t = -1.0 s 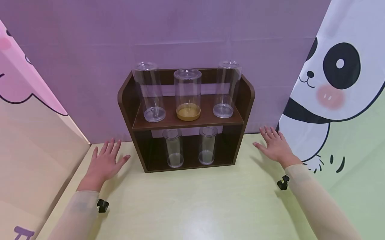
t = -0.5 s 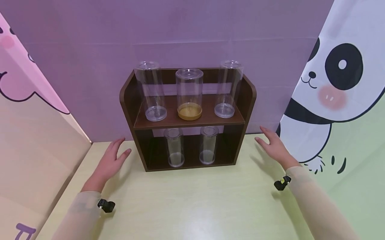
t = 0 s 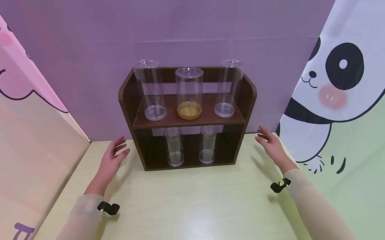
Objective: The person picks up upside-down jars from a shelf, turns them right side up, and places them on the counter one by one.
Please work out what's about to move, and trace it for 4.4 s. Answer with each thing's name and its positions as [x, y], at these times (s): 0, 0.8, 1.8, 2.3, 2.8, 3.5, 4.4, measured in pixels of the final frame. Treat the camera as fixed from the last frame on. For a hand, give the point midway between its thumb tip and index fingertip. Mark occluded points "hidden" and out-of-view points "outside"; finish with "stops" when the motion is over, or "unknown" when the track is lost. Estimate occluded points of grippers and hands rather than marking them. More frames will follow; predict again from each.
left hand: [124, 142] [127, 144] [134, 142] [137, 141] stops
right hand: [251, 131] [245, 133] [243, 135] [244, 136] [244, 137] [239, 148] [212, 151]

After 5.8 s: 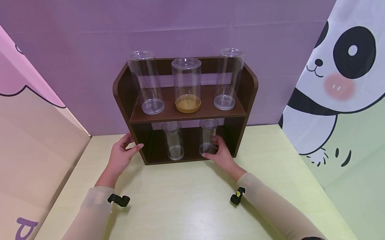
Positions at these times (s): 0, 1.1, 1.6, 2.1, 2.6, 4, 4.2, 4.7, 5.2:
small clear plastic jar: [208, 138] [205, 143] [203, 148] [202, 149] [196, 154] [192, 154] stops
left hand: [136, 136] [137, 136] [137, 136] [136, 135] [179, 139] [185, 141] [180, 140] [167, 145] [165, 153]
right hand: [202, 145] [199, 152] [196, 155] [196, 157] [191, 161] [190, 164] [194, 162] [199, 156] [202, 153]

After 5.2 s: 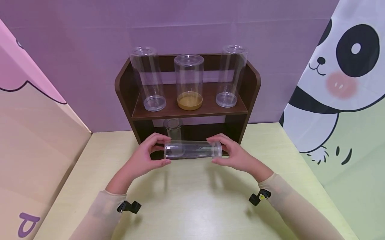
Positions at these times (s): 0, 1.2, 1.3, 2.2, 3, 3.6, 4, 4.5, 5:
small clear plastic jar: [193, 149] [192, 148] [192, 148] [193, 150] [193, 153] [192, 159] [191, 161] [191, 160] [187, 158]
left hand: [166, 150] [167, 154] [167, 155] [176, 162] [184, 164] [185, 156] [186, 151] [186, 151] [183, 150]
right hand: [204, 150] [208, 141] [208, 139] [196, 134] [189, 136] [186, 142] [184, 145] [185, 143] [218, 132]

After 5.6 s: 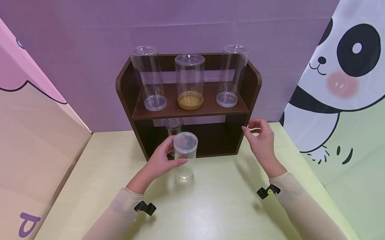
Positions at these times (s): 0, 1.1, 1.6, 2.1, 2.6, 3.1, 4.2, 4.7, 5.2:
small clear plastic jar: [185, 157] [169, 155] [155, 155] [151, 156] stops
left hand: [180, 148] [162, 148] [149, 148] [145, 148] [144, 150] [144, 150] [143, 150] [142, 150] [133, 143]

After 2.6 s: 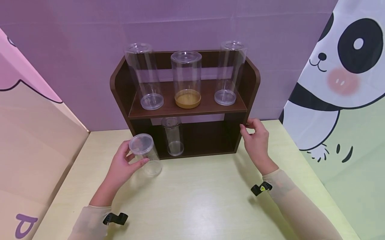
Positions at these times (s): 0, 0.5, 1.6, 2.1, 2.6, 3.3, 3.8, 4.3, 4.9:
left hand: [141, 149] [141, 150] [140, 150] [139, 150] [130, 142] [124, 118] [124, 109] stops
right hand: [236, 123] [236, 124] [236, 124] [236, 123] [236, 124] [236, 124] [236, 124] [236, 124] [224, 133]

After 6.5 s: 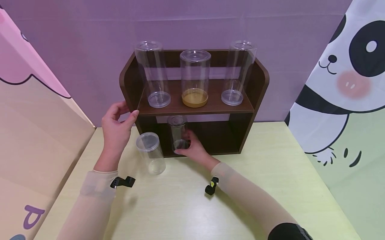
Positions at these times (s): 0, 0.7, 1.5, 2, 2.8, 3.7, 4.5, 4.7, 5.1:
small clear plastic jar: [179, 135] [184, 140] [201, 146] [203, 146] [198, 150] [193, 152] [192, 146] [194, 145] [196, 145]
left hand: [131, 107] [132, 107] [131, 107] [131, 108] [168, 128] [191, 137] [175, 138] [171, 140] [169, 146]
right hand: [174, 140] [179, 146] [194, 152] [196, 154] [192, 158] [187, 159] [197, 154] [200, 150] [206, 146]

